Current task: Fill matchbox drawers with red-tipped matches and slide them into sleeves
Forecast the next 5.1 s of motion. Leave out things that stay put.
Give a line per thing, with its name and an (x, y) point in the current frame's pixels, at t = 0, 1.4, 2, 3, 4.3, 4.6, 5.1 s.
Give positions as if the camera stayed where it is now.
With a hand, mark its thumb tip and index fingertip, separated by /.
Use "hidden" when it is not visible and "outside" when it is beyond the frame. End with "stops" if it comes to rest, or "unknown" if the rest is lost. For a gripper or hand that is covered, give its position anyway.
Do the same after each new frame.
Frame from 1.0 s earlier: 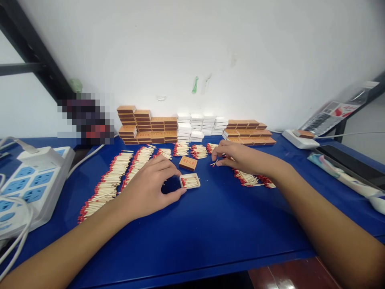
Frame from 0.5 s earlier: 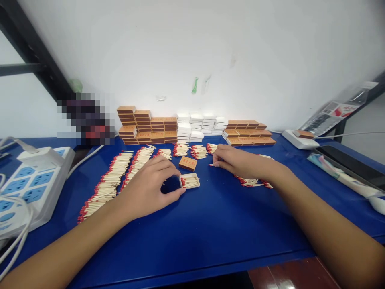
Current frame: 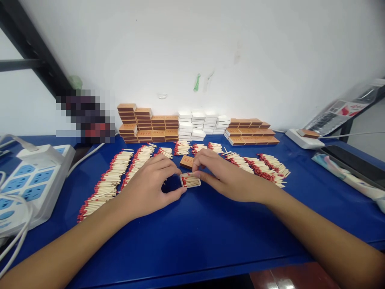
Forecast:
red-tipped match: hidden hidden hidden (203, 156) (203, 157) (202, 159) (186, 171)
right hand: (196, 171)/(198, 178) (206, 156)/(205, 158) (205, 156)/(207, 160) (207, 157)/(206, 159) (207, 157)/(208, 159) (207, 157)/(209, 161) (192, 171)/(193, 176)

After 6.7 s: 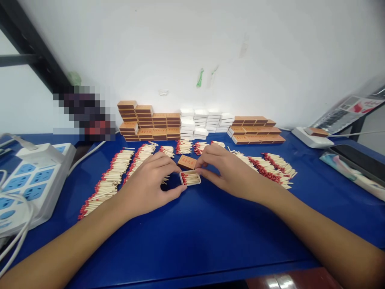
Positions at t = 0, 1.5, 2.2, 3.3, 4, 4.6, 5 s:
red-tipped match: hidden (203, 155) (206, 166) (206, 166) (201, 167) hidden hidden
right hand: (198, 170)/(198, 174) (207, 155)/(205, 157) (209, 156)/(210, 160) (207, 157)/(209, 161) (204, 164)/(205, 166) (206, 156)/(203, 154) (207, 155)/(208, 156)

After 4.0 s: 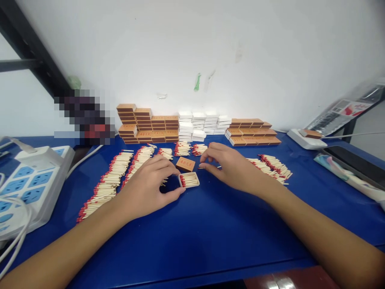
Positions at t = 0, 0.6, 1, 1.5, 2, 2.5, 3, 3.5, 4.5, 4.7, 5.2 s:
small pinch of red-tipped matches: hidden (202, 157) (202, 159) (204, 159) (208, 161) (205, 163) (204, 162) (188, 174) (188, 175) hidden hidden
right hand: (202, 166)/(203, 168) (205, 158)/(201, 157) (206, 157)/(206, 158) (210, 155)/(212, 160) (216, 157)/(220, 162) (209, 161)/(213, 165) (208, 159)/(210, 164) (195, 172)/(197, 177) (192, 175)/(196, 178) (196, 169)/(199, 173) (219, 146)/(222, 150)

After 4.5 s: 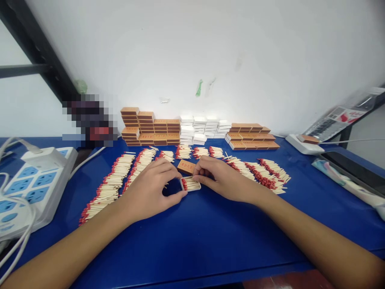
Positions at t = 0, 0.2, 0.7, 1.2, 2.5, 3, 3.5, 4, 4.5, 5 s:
white drawer filled with matches: (191, 184) (191, 184) (192, 185) (189, 183) (178, 161) (180, 164) hidden hidden hidden hidden
brown matchbox sleeve: (186, 167) (186, 167) (186, 167) (185, 166) (200, 159) (199, 160) (189, 176) (226, 130) (272, 124) (268, 125)
left hand: (185, 190)/(183, 183) (185, 190)/(183, 183) (186, 191)/(184, 184) (181, 188)/(181, 183) (172, 167)/(168, 161) (175, 172)/(172, 162) (185, 194)/(182, 168) (177, 171)/(177, 164) (173, 168)/(175, 165) (173, 168)/(174, 166)
right hand: (194, 177)/(197, 181) (198, 172)/(200, 175) (220, 150)/(222, 154) (189, 174)/(194, 167) (203, 170)/(204, 163) (202, 168)/(197, 157) (195, 179)/(183, 166) (226, 136)/(219, 130) (271, 123)/(272, 122) (263, 130)/(265, 133)

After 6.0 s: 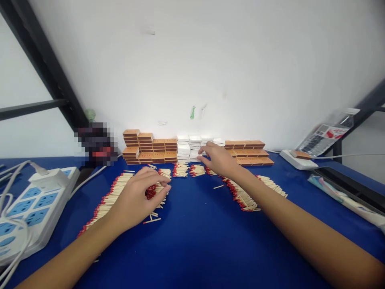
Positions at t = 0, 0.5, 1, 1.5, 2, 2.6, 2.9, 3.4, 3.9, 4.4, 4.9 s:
empty white matchbox drawer: (203, 156) (193, 192) (188, 207) (189, 208) (184, 202) (183, 200) (183, 199) (183, 200) stops
left hand: (167, 186)/(170, 185) (179, 206)/(176, 188) (186, 219)/(184, 205) (182, 212)/(183, 205) (178, 207)/(178, 199) (178, 206)/(179, 199) (178, 207)/(178, 198) (178, 207)/(179, 199) stops
right hand: (198, 157)/(198, 157) (201, 189)/(203, 193) (225, 181)/(226, 181) (227, 170)/(223, 171) (231, 175)/(234, 175) (229, 172)/(233, 173) (229, 174)/(230, 174) (225, 172)/(232, 175) stops

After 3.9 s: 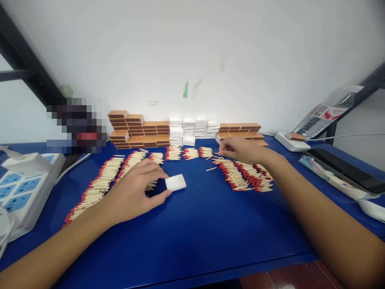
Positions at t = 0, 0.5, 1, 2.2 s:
red-tipped match: (217, 153) (216, 158) (217, 156) (181, 186)
right hand: (217, 154)/(223, 156) (218, 157)/(221, 158) (217, 155)/(223, 157) (189, 180)/(191, 185)

